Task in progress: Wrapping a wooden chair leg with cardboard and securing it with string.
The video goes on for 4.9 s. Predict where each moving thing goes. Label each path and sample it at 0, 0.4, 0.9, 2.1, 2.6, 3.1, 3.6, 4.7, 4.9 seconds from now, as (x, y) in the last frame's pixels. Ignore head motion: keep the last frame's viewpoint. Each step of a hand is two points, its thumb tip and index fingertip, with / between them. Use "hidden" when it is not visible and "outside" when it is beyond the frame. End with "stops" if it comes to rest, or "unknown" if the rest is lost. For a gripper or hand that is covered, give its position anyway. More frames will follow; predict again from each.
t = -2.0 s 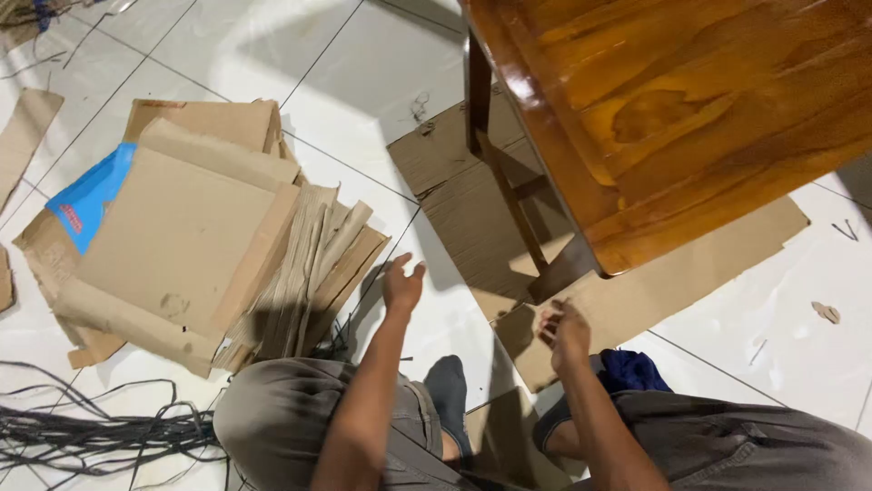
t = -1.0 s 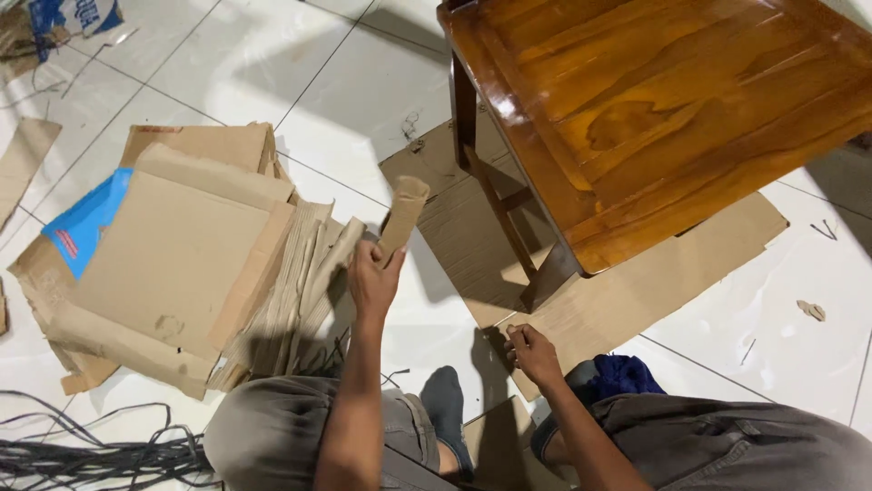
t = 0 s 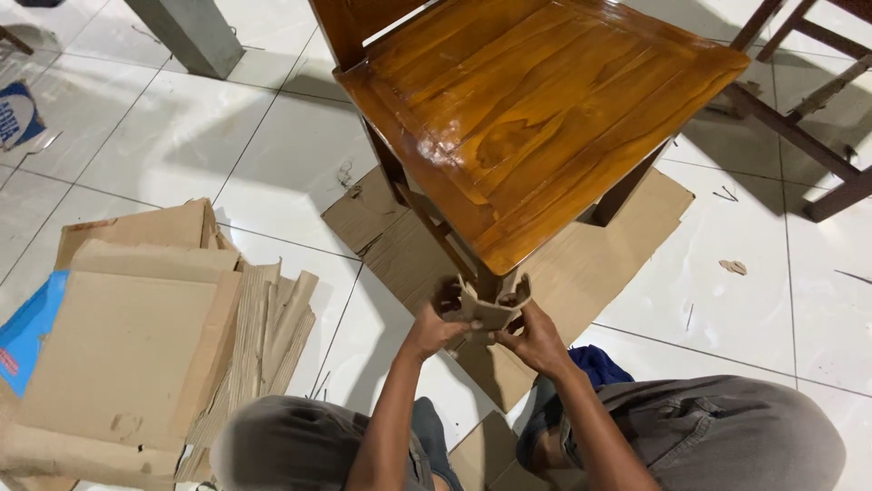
curled brown cardboard strip: (489, 312) (489, 290) (494, 284) (496, 281) (492, 285) (498, 281) stops
left hand: (484, 329)/(466, 286) (484, 289)/(459, 266) (489, 296)/(486, 283) (528, 278)/(497, 255) (510, 300)/(521, 276) (500, 286)/(519, 260) (518, 304)/(510, 279) (505, 294)/(491, 270) (511, 295)/(490, 265)
right hand: (495, 333)/(503, 290) (499, 302)/(515, 279) (504, 292)/(523, 264) (490, 294)/(505, 248) (493, 281)/(507, 251) (495, 288)/(512, 256) (493, 301)/(501, 283) (491, 301)/(509, 273) (495, 305)/(507, 282)

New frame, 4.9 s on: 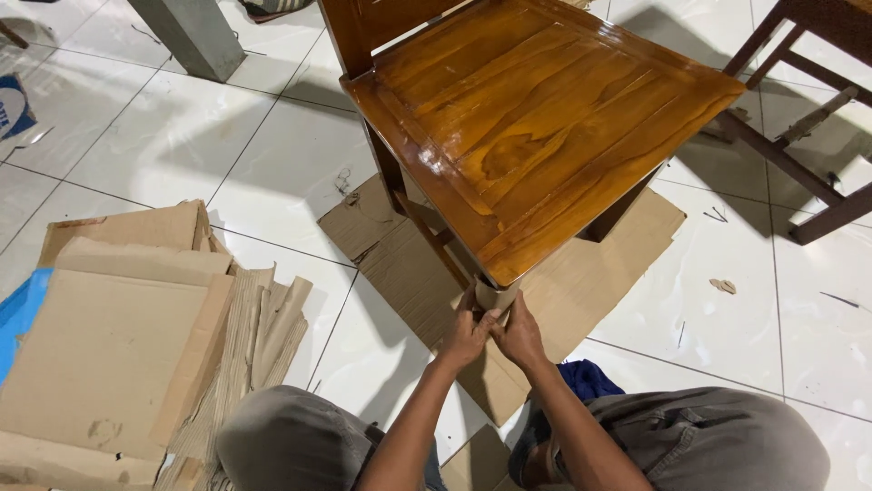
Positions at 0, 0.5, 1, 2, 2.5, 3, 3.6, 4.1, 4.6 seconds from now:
short black string: hidden hidden hidden hidden (292, 333) (396, 312) (518, 347) (526, 273) hidden
left hand: (507, 308)/(485, 278) (504, 319)/(467, 278) (458, 322)/(444, 315) (310, 404)/(295, 402) (306, 352)/(305, 344) (397, 304)/(388, 293) (499, 309)/(483, 283) (521, 284)/(483, 250) (503, 275)/(481, 239)
right hand: (489, 318)/(502, 296) (483, 322)/(510, 278) (499, 360)/(508, 357) (397, 395)/(403, 391) (403, 382)/(409, 377) (412, 318)/(406, 320) (544, 346)/(539, 357) (531, 275)/(529, 268) (500, 293)/(514, 277)

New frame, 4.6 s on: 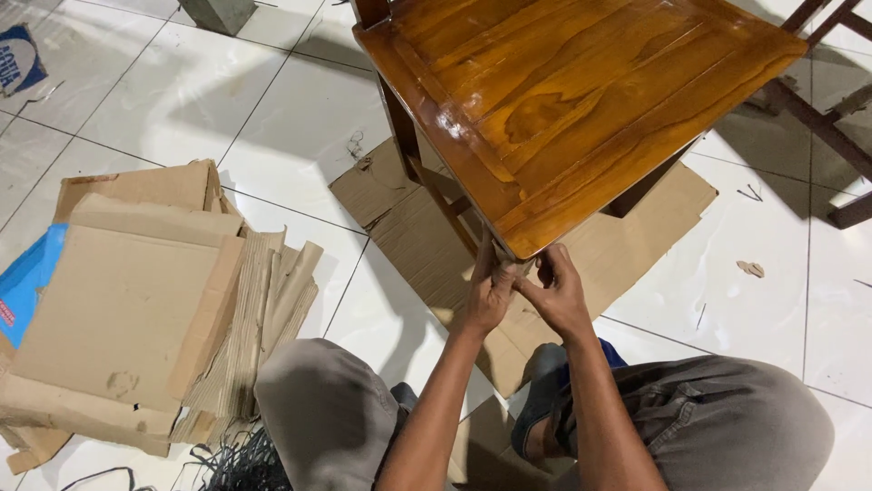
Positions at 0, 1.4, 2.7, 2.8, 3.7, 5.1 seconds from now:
short black string: hidden (497, 267) (504, 298) (503, 299) (504, 292) (515, 290)
left hand: (516, 260)/(495, 221) (493, 264)/(498, 263) (511, 296)/(509, 292) (510, 298)/(508, 294) (503, 307)/(507, 294) (515, 290)/(517, 288)
right hand: (512, 278)/(527, 261) (512, 271)/(535, 252) (505, 308)/(501, 315) (502, 311)/(499, 319) (511, 286)/(510, 286) (521, 300)/(527, 284)

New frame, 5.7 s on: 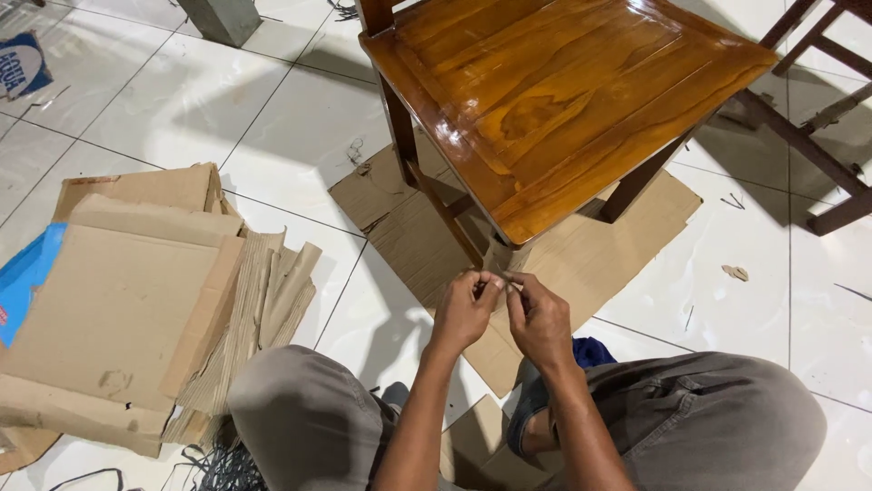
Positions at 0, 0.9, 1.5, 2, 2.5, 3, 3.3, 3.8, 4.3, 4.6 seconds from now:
short black string: (505, 280) (504, 270) (507, 274) (505, 256) (503, 262) (499, 266) (499, 261) (508, 259) stops
left hand: (498, 285)/(500, 287) (493, 263)/(504, 266) (505, 287)/(503, 276) (490, 263)/(477, 271) (475, 272)/(469, 276) (496, 281)/(494, 276) (494, 269)/(495, 269) (502, 264)/(497, 271) (503, 262)/(499, 266) (499, 261)/(496, 263)
right hand: (512, 289)/(504, 276) (515, 275)/(512, 282) (517, 280)/(518, 284) (529, 260)/(528, 262) (530, 269)/(524, 269) (508, 272)/(501, 262) (507, 268)/(503, 262) stops

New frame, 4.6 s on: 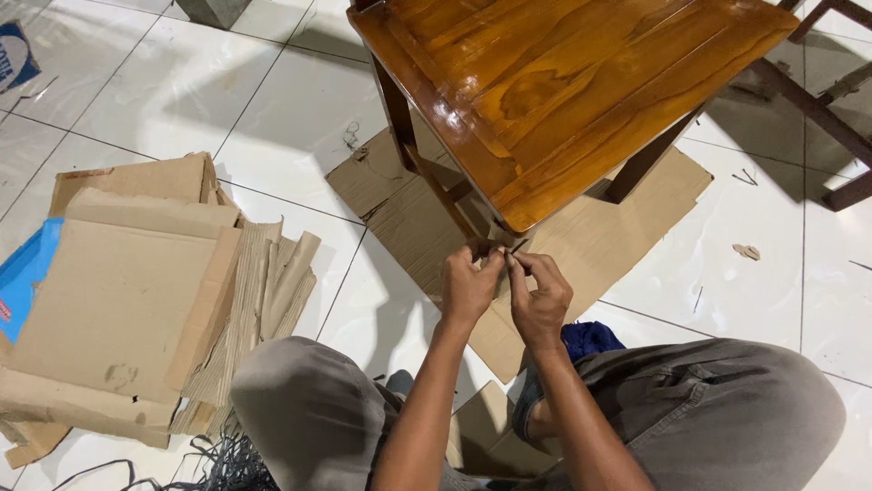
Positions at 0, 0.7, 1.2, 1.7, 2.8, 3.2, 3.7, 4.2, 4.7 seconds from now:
right hand: (512, 258)/(508, 255) (515, 253)/(522, 256) (516, 254)/(519, 253) (515, 252)/(515, 254) (510, 254)/(506, 247) (512, 251)/(505, 248) (517, 253)/(516, 251) (529, 265)/(526, 266) (521, 274)/(519, 276)

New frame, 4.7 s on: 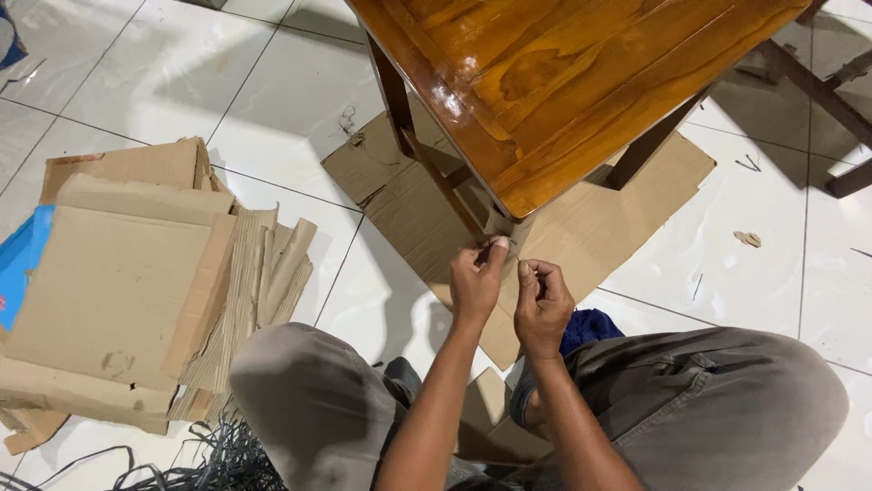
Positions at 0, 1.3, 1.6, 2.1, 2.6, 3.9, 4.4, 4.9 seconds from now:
short black string: hidden hidden hidden hidden hidden (365, 303) (435, 278) (494, 273)
left hand: (505, 242)/(507, 251) (505, 259)/(506, 256) (497, 271)/(496, 269) (471, 292)/(472, 288) (380, 335)/(377, 333) (345, 291)/(337, 283) (403, 261)/(401, 262) (470, 254)/(462, 258)
right hand: (524, 265)/(522, 268) (506, 282)/(499, 286) (492, 309)/(487, 314) (478, 322)/(474, 328) (407, 343)/(411, 349) (383, 290)/(372, 292) (464, 287)/(463, 295) (519, 291)/(518, 298)

